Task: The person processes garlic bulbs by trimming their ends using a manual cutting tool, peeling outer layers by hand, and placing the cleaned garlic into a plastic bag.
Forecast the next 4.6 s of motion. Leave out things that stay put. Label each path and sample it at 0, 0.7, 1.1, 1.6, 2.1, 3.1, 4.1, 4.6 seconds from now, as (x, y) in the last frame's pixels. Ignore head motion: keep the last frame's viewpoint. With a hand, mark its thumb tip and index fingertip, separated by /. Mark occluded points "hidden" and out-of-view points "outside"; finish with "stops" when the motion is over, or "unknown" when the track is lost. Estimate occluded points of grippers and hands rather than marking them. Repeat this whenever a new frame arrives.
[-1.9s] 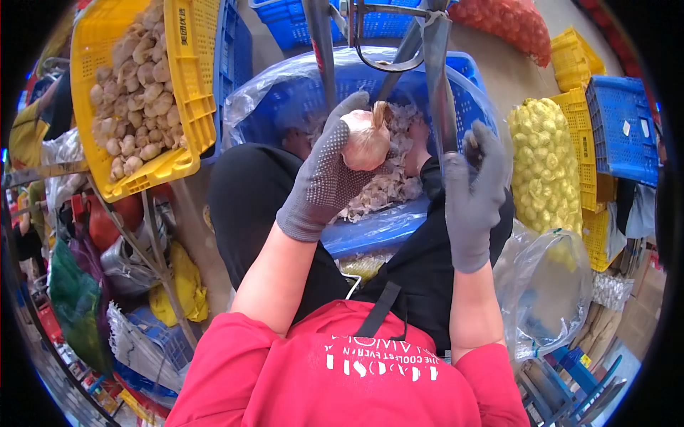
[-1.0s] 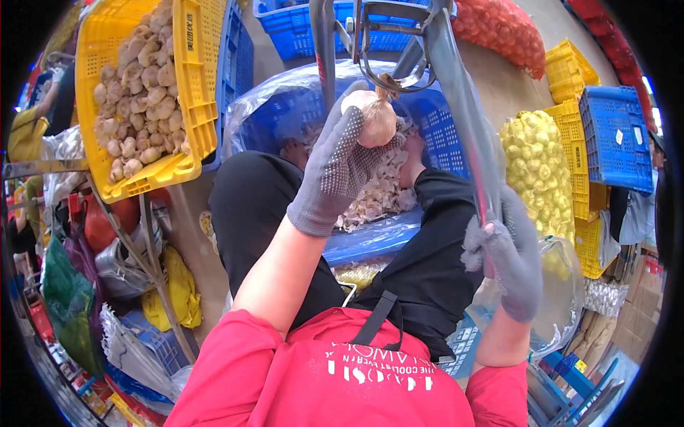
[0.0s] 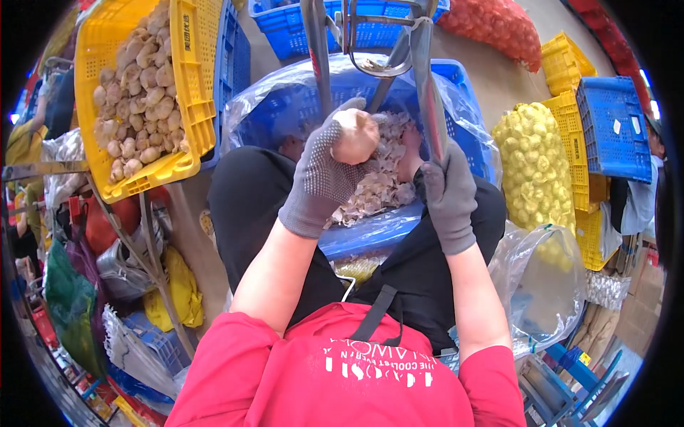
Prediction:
garlic bulb: (355, 137) (378, 161) (390, 182) (569, 268) hidden hidden hidden hidden
garlic bulb: hidden hidden hidden hidden hidden (159, 84) (321, 104) (355, 96)
metal cutter lever handle: (429, 96) (438, 122) (438, 122) (438, 122) (438, 122) (438, 122) (432, 102) (464, 110)
left hand: (330, 125)/(356, 106) (392, 171)/(384, 127) (349, 139)/(353, 118) (345, 140)/(349, 119) (213, 113)/(220, 96) (164, 81)/(152, 76) (266, 93)/(331, 84) (305, 77)/(366, 79)
right hand: (428, 163)/(442, 139) (390, 191)/(394, 176) (413, 192)/(409, 184) (581, 285)/(573, 284) (561, 277)/(571, 266) (363, 198)/(358, 187) (438, 167)/(440, 141) (509, 185)/(486, 159)

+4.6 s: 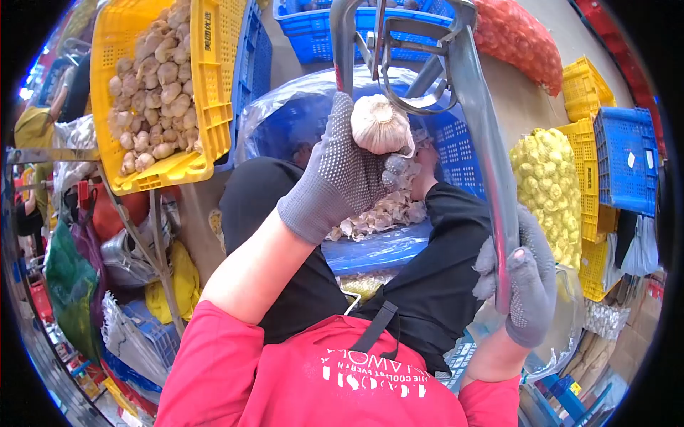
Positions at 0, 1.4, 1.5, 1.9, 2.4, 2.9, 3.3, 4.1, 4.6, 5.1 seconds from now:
garlic bulb: (379, 124) (408, 128) (408, 128) (406, 124) (408, 123) (373, 170) (393, 181) (392, 178) (394, 178) (384, 168)
metal cutter lever handle: (491, 155) (482, 146) (480, 143) (462, 141) (452, 137) (453, 146) stops
left hand: (329, 98)/(393, 106) (378, 98)/(418, 110) (379, 98)/(421, 110) (375, 80)/(415, 98) (367, 99)/(403, 110) (353, 157)/(372, 147) (372, 159)/(385, 159) (380, 159)/(387, 158) (384, 158)/(395, 156) (367, 160)/(374, 148)
right hand: (524, 240)/(504, 203) (502, 243)/(492, 204) (497, 242)/(490, 203) (473, 229)/(462, 196) (453, 201)/(448, 178) (419, 221)/(430, 195) (407, 175)/(395, 164) (411, 165)/(389, 167) (409, 169)/(404, 159) (392, 180)/(396, 155)

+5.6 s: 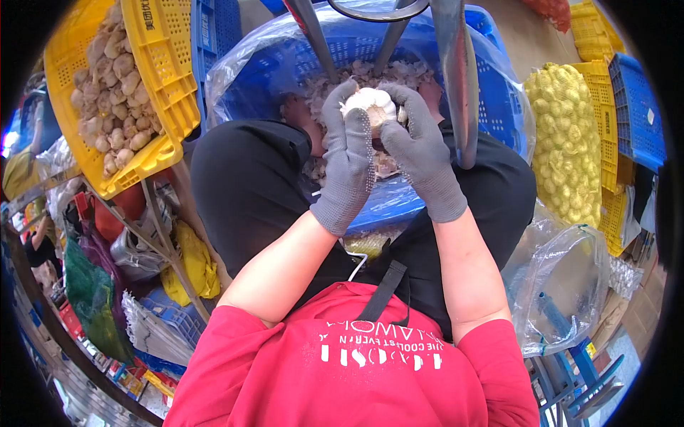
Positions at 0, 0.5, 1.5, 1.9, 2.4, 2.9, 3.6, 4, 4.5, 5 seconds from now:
garlic bulb: (371, 110) (369, 106) (367, 103) (370, 118) (370, 122) (353, 106) (355, 124) (349, 122) (359, 118) (364, 122)
left hand: (351, 111)/(353, 87) (359, 110)/(357, 83) (372, 115)/(360, 86) (378, 130)/(366, 86) (376, 135)/(364, 96) (355, 119)/(346, 83) (350, 112)/(352, 93) (320, 103)/(350, 94) (366, 113)/(365, 95) (378, 133)/(357, 88)
right hand: (385, 126)/(384, 91) (378, 128)/(388, 88) (390, 116)/(390, 92) (389, 122)/(388, 113) (386, 123)/(387, 110) (401, 110)/(398, 105) (397, 107)/(397, 105) (373, 125)/(380, 94) (378, 121)/(380, 116) (378, 120)/(378, 111)

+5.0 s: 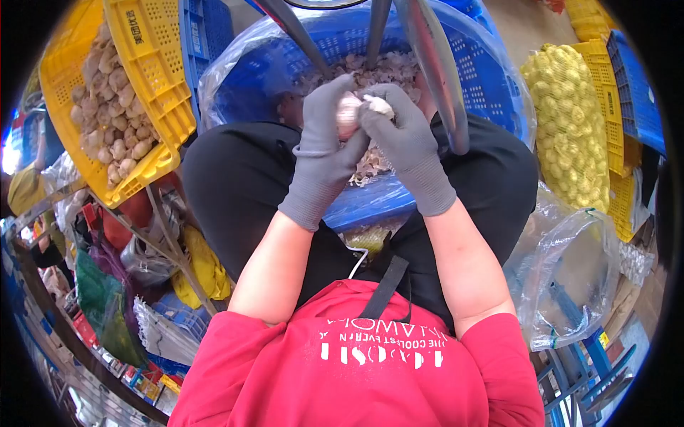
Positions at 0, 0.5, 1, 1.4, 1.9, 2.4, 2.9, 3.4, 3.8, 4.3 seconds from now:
garlic bulb: (348, 114) (346, 111) (322, 105) (320, 106) (361, 130) (582, 289) hidden hidden hidden hidden
garlic bulb: hidden hidden hidden hidden hidden hidden hidden (116, 94) (137, 111) (297, 94)
metal cutter lever handle: (440, 67) (440, 67) (440, 67) (440, 67) (440, 67) (440, 67) (440, 67) (440, 67) (440, 67) (431, 40)
left hand: (365, 124)/(339, 80) (367, 125)/(343, 75) (284, 90)/(317, 83) (271, 91)/(320, 79) (328, 110)/(355, 103) (381, 165)/(384, 117) (122, 108)/(112, 105) (116, 92)/(113, 88) (106, 135)/(131, 88) (225, 97)/(299, 64)
right hand: (362, 110)/(363, 102) (369, 107)/(363, 94) (380, 126)/(378, 105) (376, 134)/(383, 97) (346, 180)/(392, 104) (569, 289)/(593, 264) (580, 246)/(593, 227) (594, 208)/(605, 190) (527, 188)/(531, 154) (444, 128)/(464, 70)

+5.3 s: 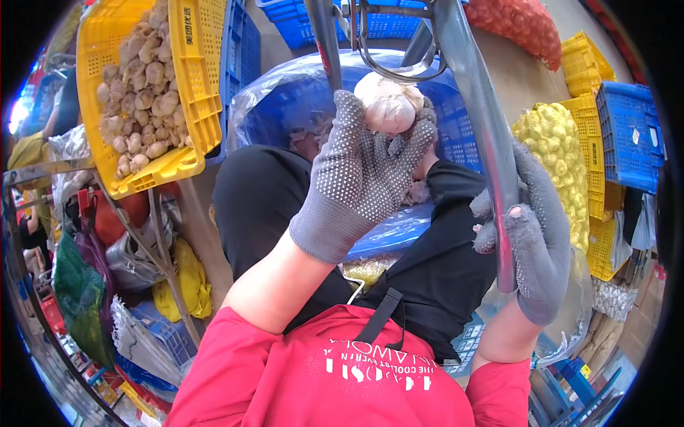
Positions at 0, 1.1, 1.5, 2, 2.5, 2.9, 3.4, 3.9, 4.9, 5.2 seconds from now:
garlic bulb: (388, 104) (400, 100) (397, 92) (400, 87) (352, 153) (378, 158) (385, 158) (384, 170) (382, 156) (378, 150)
metal cutter lever handle: (486, 128) (476, 115) (461, 112) (455, 106) (452, 127) stops
left hand: (342, 98)/(397, 90) (375, 94)/(418, 87) (354, 90)/(412, 80) (361, 83)/(403, 74) (322, 138)/(363, 129) (347, 142)/(375, 141) (376, 147)/(386, 143) (373, 146)/(375, 150) (385, 165)/(377, 133) (382, 163)/(370, 132)
right hand: (521, 197)/(509, 148) (483, 213)/(496, 157) (461, 201)/(479, 151) (445, 174)/(457, 139) (418, 188)/(430, 158) (382, 155)/(387, 152) (409, 142)/(394, 143) (393, 149)/(386, 148) (409, 142)/(406, 139) (389, 150)/(390, 140)

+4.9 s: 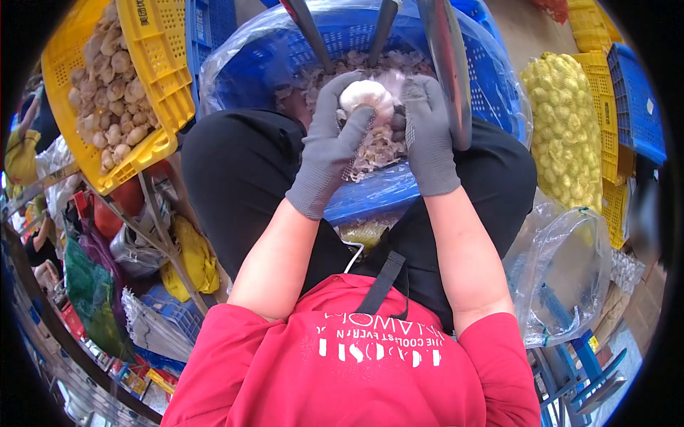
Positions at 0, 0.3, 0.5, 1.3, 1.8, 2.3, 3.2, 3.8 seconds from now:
garlic bulb: (367, 104) (361, 97) (365, 97) (361, 94) (372, 98) (362, 110) (361, 97) (333, 104)
left hand: (371, 114)/(359, 77) (368, 112)/(351, 77) (374, 111)/(355, 74) (360, 104)/(349, 78) (335, 88)/(337, 78) (339, 92)/(360, 79) (326, 96)/(328, 81) (302, 90)/(346, 74)
right hand: (400, 85)/(397, 82) (374, 96)/(375, 84) (386, 95)/(383, 87) (376, 93)/(368, 75) (393, 88)/(370, 80) (388, 86)/(373, 91) (390, 92)/(383, 96) (381, 106)/(388, 88)

